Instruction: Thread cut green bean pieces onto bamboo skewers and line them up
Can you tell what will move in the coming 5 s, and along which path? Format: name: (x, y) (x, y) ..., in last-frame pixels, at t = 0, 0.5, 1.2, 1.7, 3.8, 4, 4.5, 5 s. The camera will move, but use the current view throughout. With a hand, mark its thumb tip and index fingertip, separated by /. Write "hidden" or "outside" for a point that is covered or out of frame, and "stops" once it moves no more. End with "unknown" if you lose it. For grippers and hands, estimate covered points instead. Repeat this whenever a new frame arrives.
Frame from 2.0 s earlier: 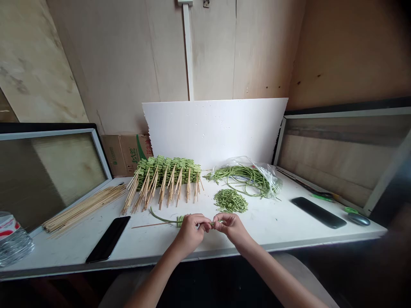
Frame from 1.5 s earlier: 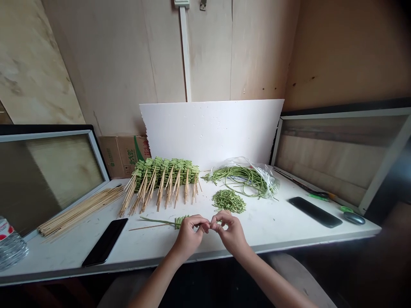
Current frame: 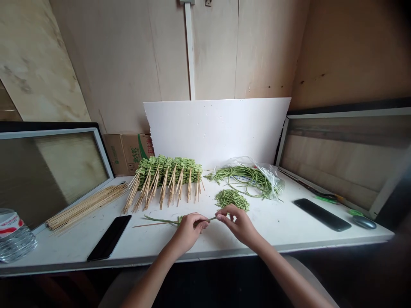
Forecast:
left hand: (209, 221)/(211, 223) (207, 224)/(214, 232) (212, 221)/(216, 228) (211, 217)/(213, 226) (202, 213)/(206, 214) (202, 213)/(206, 213) (201, 212)/(203, 213) (203, 215)/(205, 216)
right hand: (217, 215)/(216, 218) (213, 221)/(213, 226) (218, 219)/(215, 224) (215, 217)/(215, 222) (222, 204)/(224, 212) (217, 214)/(221, 216) (232, 206)/(234, 212) (237, 201)/(238, 209)

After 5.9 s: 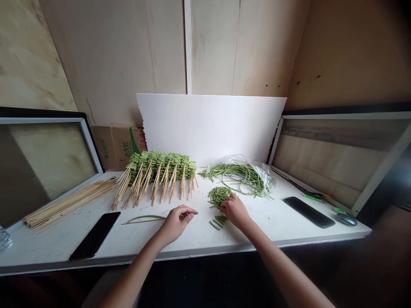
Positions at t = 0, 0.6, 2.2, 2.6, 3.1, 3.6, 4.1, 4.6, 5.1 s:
long green bean: (162, 218) (161, 219) (161, 218) (161, 218) (161, 218) (166, 219) (167, 217) (176, 206) (171, 206)
left hand: (195, 213)/(198, 214) (195, 213)/(197, 214) (195, 213)/(197, 214) (194, 213)/(196, 213) (195, 213)/(196, 210) (201, 220)/(203, 218) (201, 221)/(206, 228) (196, 219)/(204, 229) (201, 216)/(203, 223)
right hand: (222, 207)/(221, 212) (222, 209)/(220, 210) (227, 212)/(228, 213) (225, 207)/(230, 219) (224, 207)/(225, 216) (207, 218)/(204, 218) (206, 221)/(206, 225) (205, 226)/(208, 230) (205, 220)/(207, 220)

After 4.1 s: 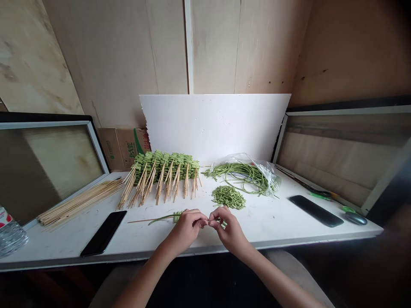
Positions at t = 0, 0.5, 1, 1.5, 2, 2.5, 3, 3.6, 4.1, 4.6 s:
long green bean: (172, 216) (181, 205) (176, 205) (178, 205) (163, 202) (167, 204) (173, 218) (180, 219) (170, 211) (171, 208)
left hand: (205, 219)/(210, 227) (200, 217)/(208, 227) (205, 214)/(207, 221) (207, 215)/(209, 225) (192, 202)/(194, 208) (189, 205)/(198, 206) (204, 216)/(210, 208) (202, 222)/(210, 232) (196, 207)/(199, 214) (198, 212)/(201, 216)
right hand: (210, 219)/(210, 223) (209, 224)/(212, 228) (209, 218)/(211, 218) (211, 219)/(212, 222) (218, 208)/(221, 210) (223, 203)/(222, 210) (210, 220)/(206, 216) (211, 219)/(210, 226) (220, 206)/(220, 208) (222, 219)/(222, 217)

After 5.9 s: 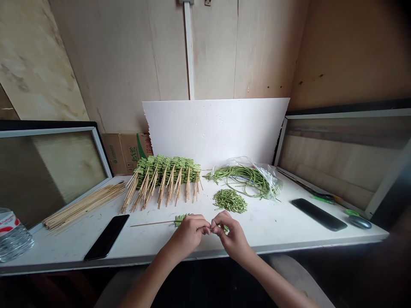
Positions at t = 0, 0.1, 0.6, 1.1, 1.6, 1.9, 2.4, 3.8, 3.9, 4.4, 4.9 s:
long green bean: (207, 228) (207, 228) (191, 219) (199, 217) (207, 219) (208, 222) (194, 216) (209, 221) (210, 224) (194, 215) (201, 216)
left hand: (203, 228)/(212, 237) (202, 228)/(210, 238) (199, 216)/(204, 220) (201, 217)/(208, 216) (205, 221)/(209, 222) (207, 223)/(212, 227) (197, 214)/(202, 220) (211, 222)/(213, 223) (211, 224)/(214, 228) (201, 215)/(203, 217) (204, 218)/(209, 217)
right hand: (212, 224)/(212, 231) (210, 227)/(211, 236) (220, 213)/(223, 216) (231, 201)/(229, 209) (214, 217)/(213, 219) (212, 222)/(212, 225) (217, 216)/(218, 222) (211, 222)/(213, 224) (213, 221)/(213, 226) (218, 213)/(220, 215) (220, 210)/(219, 215)

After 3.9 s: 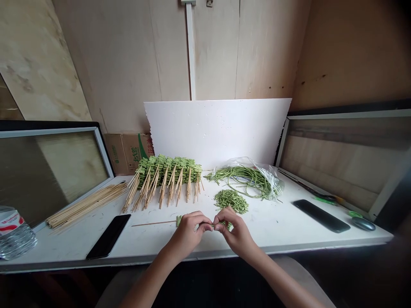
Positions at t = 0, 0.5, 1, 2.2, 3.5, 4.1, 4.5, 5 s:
long green bean: (211, 224) (195, 215) (202, 216) (192, 215) (211, 227) (196, 215) (206, 218) (211, 228)
left hand: (212, 224)/(215, 228) (202, 215)/(204, 217) (206, 218)/(210, 218) (196, 211)/(198, 215) (207, 226)/(214, 233) (200, 211)/(203, 215) (204, 218)/(210, 209) (207, 227)/(212, 238)
right hand: (214, 221)/(214, 226) (219, 213)/(221, 215) (221, 210)/(220, 216) (212, 223)/(213, 226) (213, 223)/(213, 229) (220, 214)/(223, 217) (217, 217)/(215, 213) (214, 223)/(214, 231)

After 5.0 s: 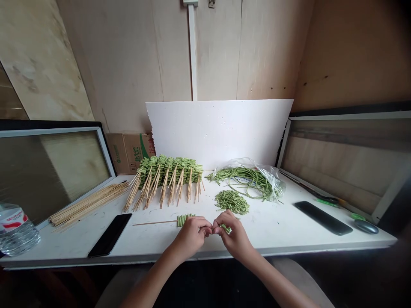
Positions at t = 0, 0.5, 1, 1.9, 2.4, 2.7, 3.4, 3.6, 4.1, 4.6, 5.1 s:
long green bean: (211, 228) (215, 227) (213, 226) (199, 214) (203, 219) (209, 221) hidden hidden hidden hidden hidden
bamboo skewer threaded with bean pieces: (179, 221) (179, 221) (179, 221) (179, 221) (179, 221) (179, 221) (179, 216) (186, 203) (198, 203) stops
left hand: (207, 227)/(212, 238) (207, 225)/(216, 232) (211, 227)/(217, 236) (200, 205)/(201, 211) (205, 212)/(204, 213) (213, 218)/(212, 218) (168, 215)/(170, 218) (172, 205)/(176, 207) (181, 205)/(183, 209) stops
right hand: (214, 223)/(214, 231) (216, 221)/(215, 230) (216, 223)/(217, 232) (220, 214)/(222, 218) (222, 216)/(222, 219) (211, 222)/(208, 224) (222, 208)/(221, 211) (229, 202)/(225, 204) (233, 199)/(228, 200) stops

